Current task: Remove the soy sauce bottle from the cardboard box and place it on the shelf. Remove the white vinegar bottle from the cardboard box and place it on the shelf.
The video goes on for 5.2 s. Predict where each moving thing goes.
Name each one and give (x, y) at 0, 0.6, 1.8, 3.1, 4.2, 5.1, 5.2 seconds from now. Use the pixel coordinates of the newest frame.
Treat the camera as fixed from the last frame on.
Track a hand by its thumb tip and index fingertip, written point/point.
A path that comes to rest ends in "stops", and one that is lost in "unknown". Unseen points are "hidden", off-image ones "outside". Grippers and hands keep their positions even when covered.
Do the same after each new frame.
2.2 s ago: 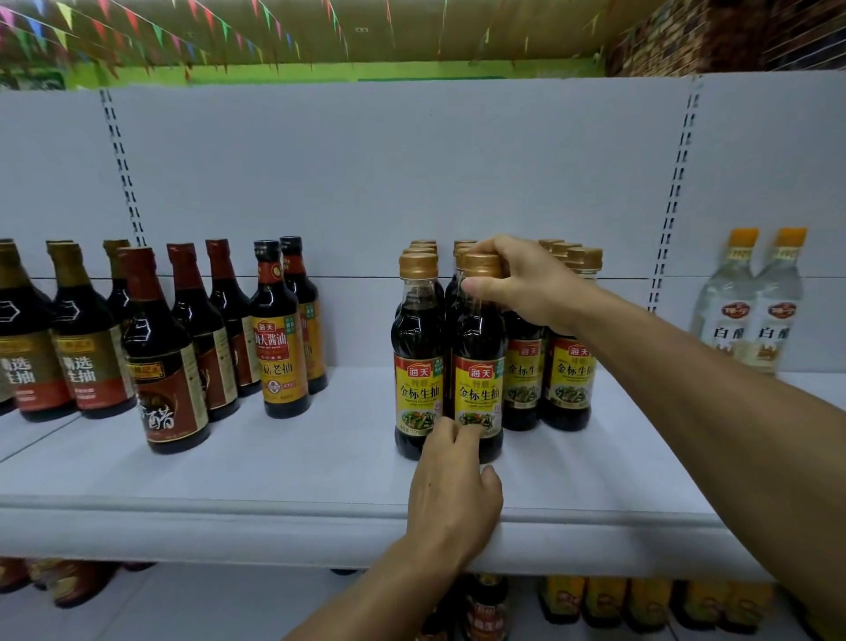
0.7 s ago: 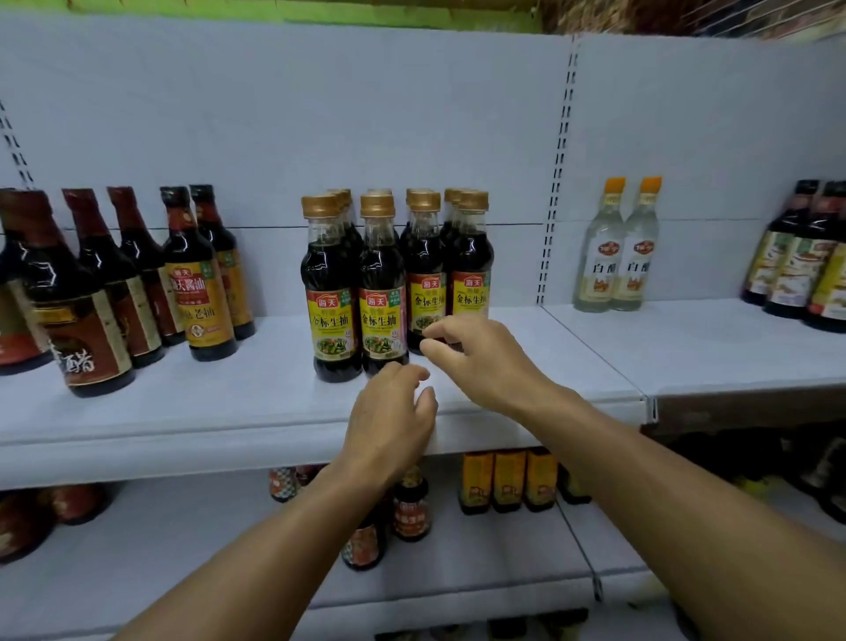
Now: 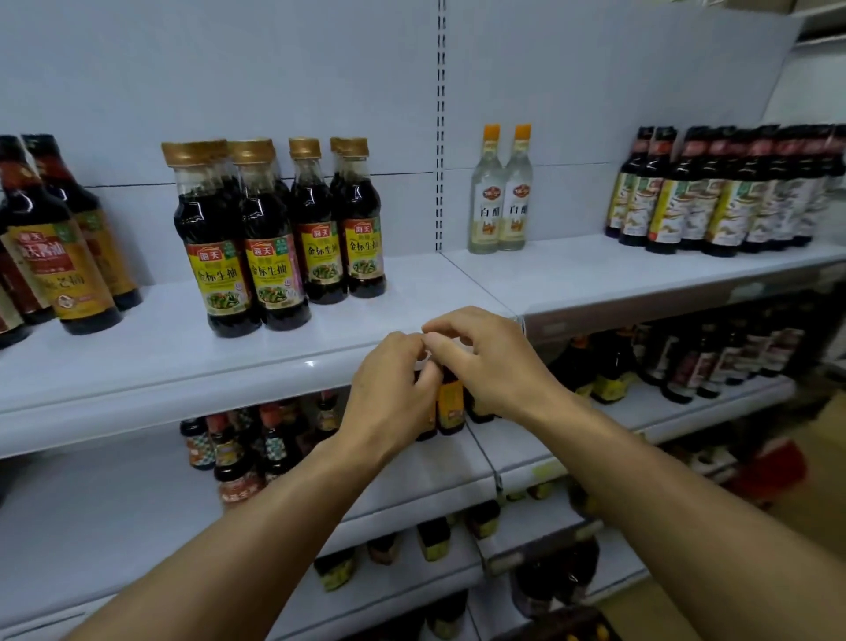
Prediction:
left hand: (434, 351)/(448, 349) (587, 349)/(597, 356) (669, 408)/(666, 404) (632, 587)/(631, 580) outside outside outside
right hand: (428, 333)/(420, 329) (588, 339)/(567, 329) (665, 401)/(645, 389) (626, 571)/(611, 568) outside outside outside

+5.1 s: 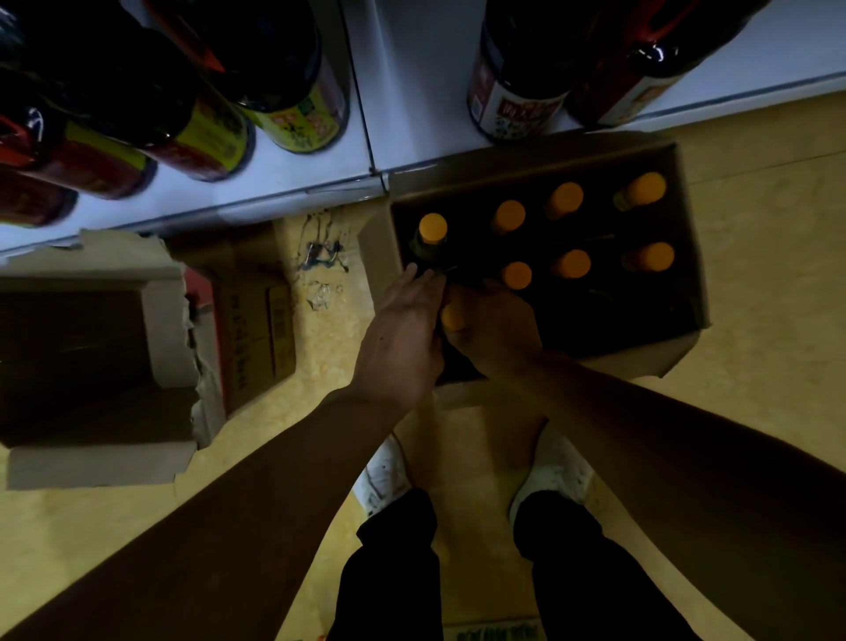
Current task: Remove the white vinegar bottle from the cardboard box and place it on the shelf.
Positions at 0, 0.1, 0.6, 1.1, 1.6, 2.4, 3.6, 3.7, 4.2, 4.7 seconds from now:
orange-capped white vinegar bottle: (452, 321) (455, 320) (491, 284) hidden hidden hidden hidden hidden hidden hidden
left hand: (426, 332)/(437, 268) (424, 335)/(441, 272) (480, 337)/(465, 225) unknown
right hand: (442, 307)/(446, 285) (447, 314)/(445, 286) (464, 292)/(476, 228) unknown

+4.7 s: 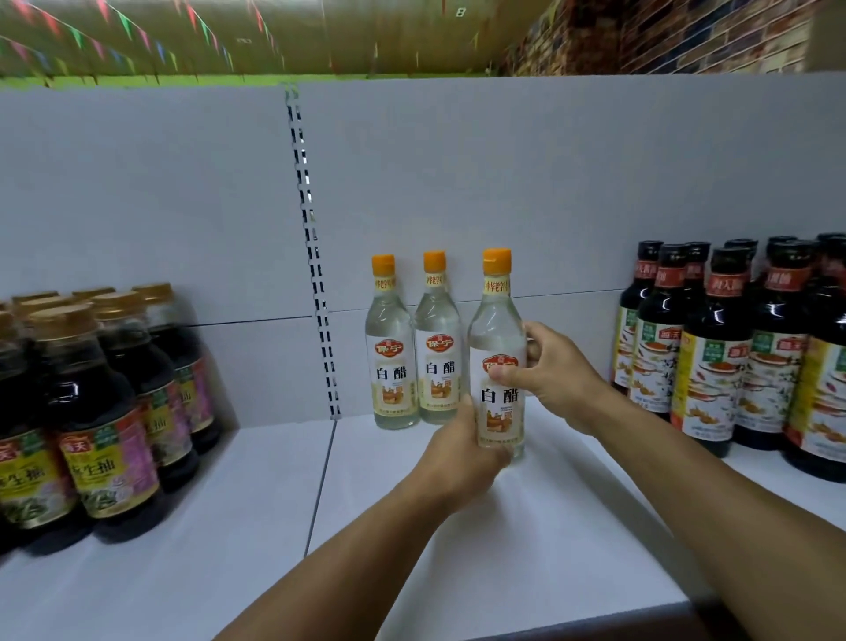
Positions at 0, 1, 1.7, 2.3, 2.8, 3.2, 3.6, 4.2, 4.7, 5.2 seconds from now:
orange-capped white vinegar bottle: (497, 359) (483, 339) (481, 337) (473, 332) stops
left hand: (511, 444)/(497, 392) (524, 427)/(485, 375) (524, 424)/(493, 375) (530, 434)/(504, 387) (619, 512)/(578, 446) outside/(670, 584) outside outside outside outside
right hand: (489, 372)/(495, 337) (478, 346)/(485, 319) (481, 362)/(491, 338) (520, 394)/(518, 389) (611, 472)/(582, 453) (660, 639)/(608, 575) outside outside outside outside

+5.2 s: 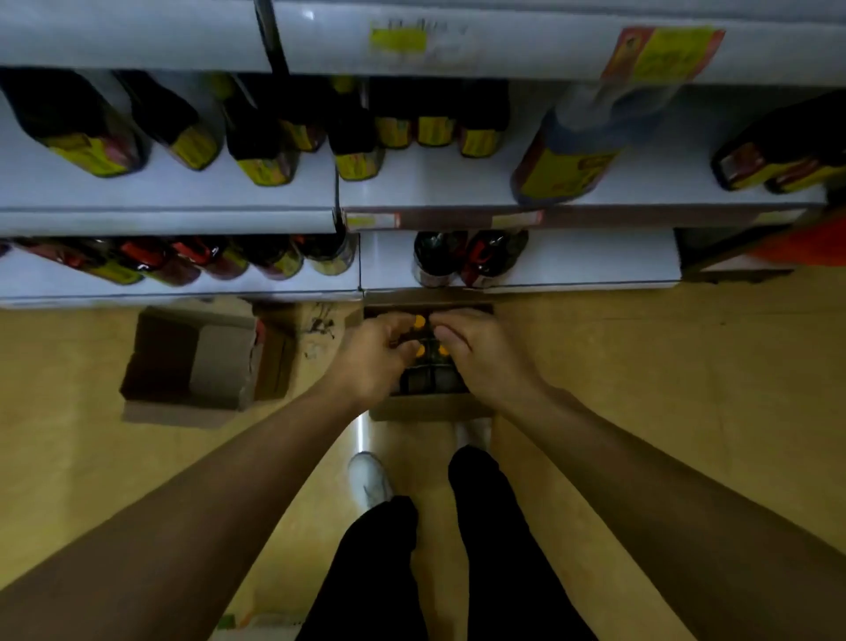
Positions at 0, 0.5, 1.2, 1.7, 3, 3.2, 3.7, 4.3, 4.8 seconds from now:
orange-capped white vinegar bottle: (380, 330) (380, 330) (379, 326) (383, 329) (365, 200) outside hidden hidden hidden
left hand: (418, 341)/(424, 318) (390, 361)/(393, 350) (385, 358)/(383, 347) (380, 356)/(375, 342) (411, 311)/(392, 216) (429, 264)/(405, 139) unknown
right hand: (439, 327)/(426, 321) (400, 333)/(403, 333) (377, 331)/(379, 316) (386, 329)/(385, 319) (354, 127)/(341, 4) unknown

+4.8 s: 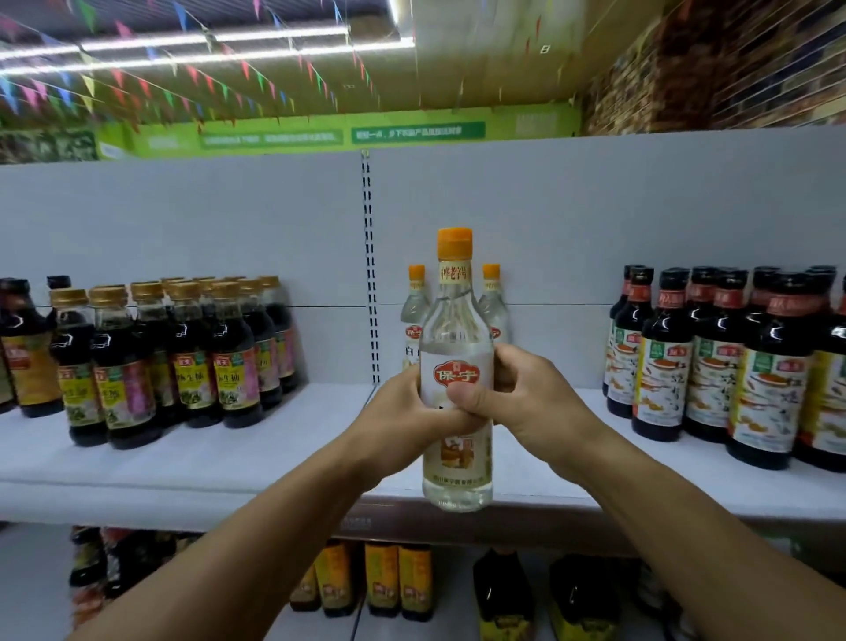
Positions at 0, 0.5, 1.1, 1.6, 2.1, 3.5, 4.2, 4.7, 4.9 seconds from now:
orange-capped white vinegar bottle: (456, 374) (425, 352) (410, 350) (413, 344) (414, 339) (411, 341) (411, 341) (411, 341) hidden
left hand: (481, 415)/(486, 388) (433, 414)/(426, 385) (418, 403)/(413, 381) (426, 392)/(415, 374) (421, 388)/(416, 367) (460, 410)/(450, 377) (488, 544)/(467, 470) outside outside
right hand: (449, 386)/(451, 358) (421, 361)/(426, 347) (405, 358)/(412, 345) (410, 387)/(414, 380) (416, 387)/(416, 373) (452, 409)/(460, 397) (481, 543)/(483, 485) outside outside

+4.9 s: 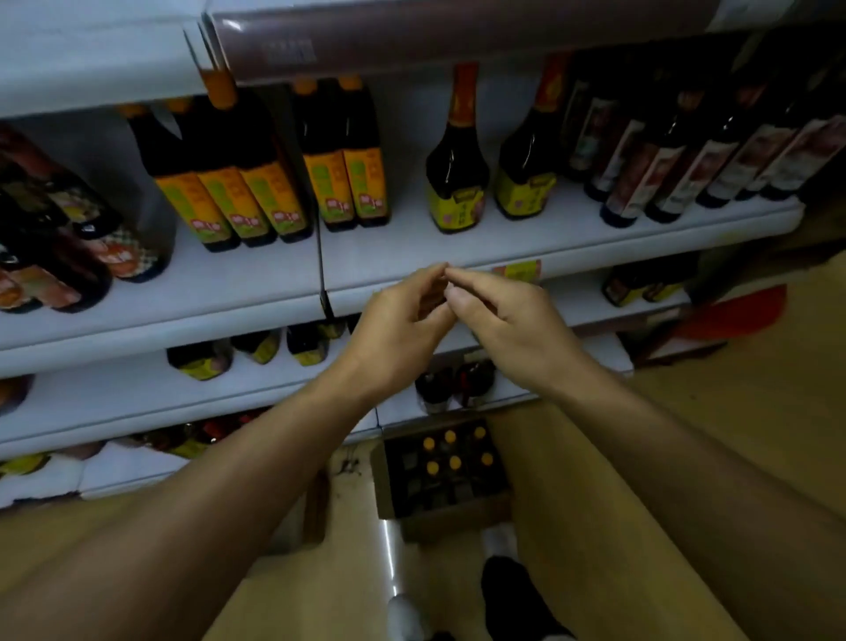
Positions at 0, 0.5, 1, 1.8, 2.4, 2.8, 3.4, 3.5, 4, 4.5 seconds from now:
orange-capped white vinegar bottle: (432, 477) (432, 477) (432, 477) (434, 476) (431, 466) (430, 450) (409, 376) (406, 370) (386, 267) outside
left hand: (459, 294)/(465, 262) (447, 415)/(451, 393) (438, 468)/(440, 452) (428, 483)/(431, 467) (434, 482)/(431, 453) (447, 465)/(437, 442) (434, 389)/(419, 354) (431, 377)/(415, 341) (429, 292)/(403, 218) outside
right hand: (452, 288)/(442, 260) (444, 405)/(433, 397) (449, 457)/(447, 452) (431, 469)/(427, 464) (430, 460)/(428, 456) (425, 442)/(423, 438) (395, 371)/(395, 350) (386, 353)/(387, 327) (330, 163)/(339, 112) outside

